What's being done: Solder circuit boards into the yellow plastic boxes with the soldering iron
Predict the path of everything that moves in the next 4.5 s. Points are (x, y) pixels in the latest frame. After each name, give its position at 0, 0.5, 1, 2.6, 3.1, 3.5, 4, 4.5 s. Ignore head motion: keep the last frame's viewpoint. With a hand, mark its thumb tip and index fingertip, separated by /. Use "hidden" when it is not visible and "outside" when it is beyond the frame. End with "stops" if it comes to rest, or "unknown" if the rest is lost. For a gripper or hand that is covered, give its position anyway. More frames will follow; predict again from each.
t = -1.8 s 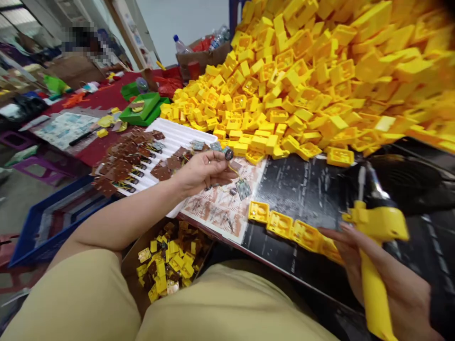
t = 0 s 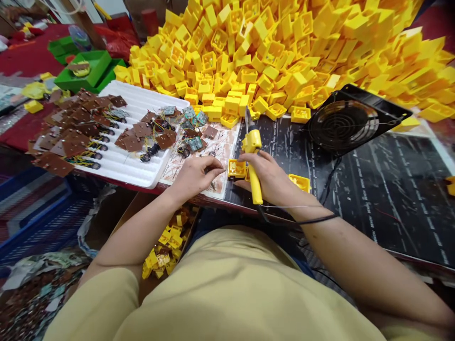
yellow soldering iron: (252, 147) (314, 164) (315, 184) (298, 186) (305, 188) (294, 194) (293, 192) (288, 195)
yellow plastic box: (237, 169) (237, 169) (237, 169) (237, 169) (237, 169) (237, 169) (237, 169) (248, 177)
small wired circuit board: hidden hidden hidden (224, 184) (232, 188) (230, 193) stops
left hand: (220, 170)/(221, 171) (232, 173)/(232, 174) (233, 174)/(233, 175) (232, 170)/(229, 171) (238, 178)/(237, 182) (232, 179)/(231, 181) stops
right hand: (237, 180)/(239, 163) (305, 204)/(298, 177) (323, 191)/(332, 168) (303, 198)/(313, 181) (307, 199)/(325, 195) (300, 208)/(311, 205) (307, 203)/(306, 207) (300, 203)/(301, 211)

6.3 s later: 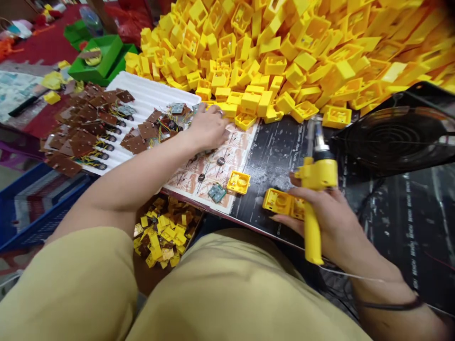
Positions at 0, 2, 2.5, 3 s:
yellow soldering iron: (315, 180) (353, 202) (331, 217) (312, 229)
yellow plastic box: (239, 182) (262, 197) (258, 193) (259, 193)
yellow plastic box: (277, 201) (306, 208) stops
yellow plastic box: (299, 208) hidden (338, 215) (338, 215)
left hand: (227, 137)/(226, 129) (268, 191)/(268, 190) (244, 191)/(244, 194) (246, 190)/(244, 194)
right hand: (281, 211)/(288, 195) (302, 230)/(310, 219) unknown

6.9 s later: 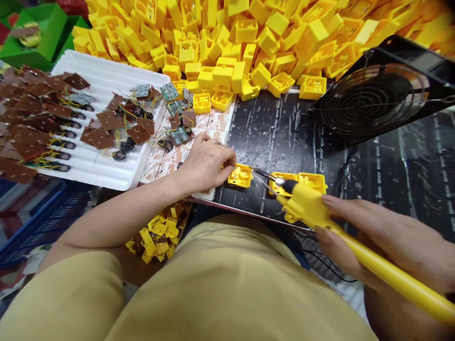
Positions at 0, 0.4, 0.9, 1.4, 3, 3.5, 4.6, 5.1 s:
yellow soldering iron: hidden (285, 195) (309, 178) (332, 163) (323, 203) (302, 200) hidden hidden
yellow plastic box: (284, 183) (284, 183) (284, 183) (284, 184) (255, 176) stops
yellow plastic box: (313, 183) (313, 183) (312, 185) (311, 187) (285, 183) stops
small wired circuit board: hidden hidden hidden (210, 176) hidden hidden (227, 158) (226, 163)
left hand: (230, 166)/(230, 168) (230, 167)/(230, 169) (229, 166)/(228, 169) (223, 138)/(220, 142) (244, 166)/(241, 167) (243, 167)/(240, 168) (219, 150)/(222, 148) (228, 155)/(234, 153)

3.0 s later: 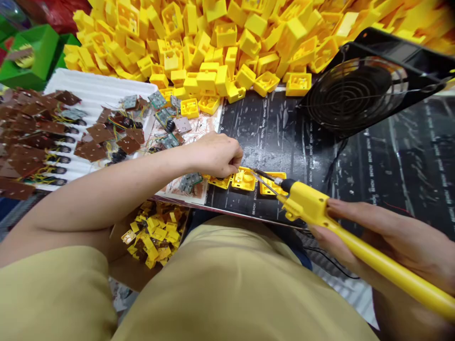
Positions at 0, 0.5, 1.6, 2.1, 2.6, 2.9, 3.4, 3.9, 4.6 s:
yellow soldering iron: (306, 203) (285, 201) hidden hidden (320, 188) (324, 188) (342, 196) (306, 213) (290, 210)
left hand: (232, 169)/(230, 170) (232, 170)/(230, 171) (205, 156)/(209, 153) (214, 160)/(221, 157) (210, 172)/(216, 170) (214, 164)/(223, 165) (234, 170)/(232, 173) (232, 175)/(227, 181) (233, 175)/(227, 179)
right hand: (306, 227)/(317, 208) (294, 222)/(303, 222) unknown

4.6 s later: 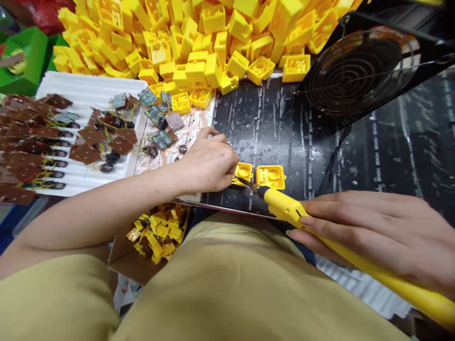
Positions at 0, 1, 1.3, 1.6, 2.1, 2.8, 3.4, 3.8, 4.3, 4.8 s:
yellow soldering iron: (284, 207) (339, 161) (357, 147) (292, 154) (283, 155) (300, 145) (247, 143) (261, 158) (272, 158) (271, 145)
yellow plastic box: hidden hidden (214, 177) (188, 184) hidden hidden hidden hidden hidden hidden
yellow plastic box: (242, 173) (242, 177) (239, 176) (215, 180) hidden hidden hidden hidden hidden hidden
yellow plastic box: (270, 177) (270, 177) (270, 177) (268, 180) (256, 180) (265, 172) (231, 166) (240, 180) (235, 184) (229, 184)
yellow plastic box: (181, 102) (181, 102) (181, 102) (181, 102) (181, 102) (214, 171) (209, 170) (205, 180) (212, 172) (212, 172)
yellow plastic box: (200, 98) (200, 98) (200, 98) (200, 98) (200, 98) (233, 165) (212, 147) stops
small wired circuit board: hidden (162, 140) (162, 140) (162, 140) (162, 140) (162, 140) (162, 140) (162, 140) (155, 140) (145, 141)
left hand: (228, 170)/(223, 175) (228, 171)/(224, 175) (228, 193)/(234, 159) (197, 199)/(200, 175) (183, 135)/(183, 127) (241, 190)/(222, 158) (218, 185)/(216, 154) (207, 190)/(197, 185) (169, 140)/(167, 135) (149, 138)/(158, 135)

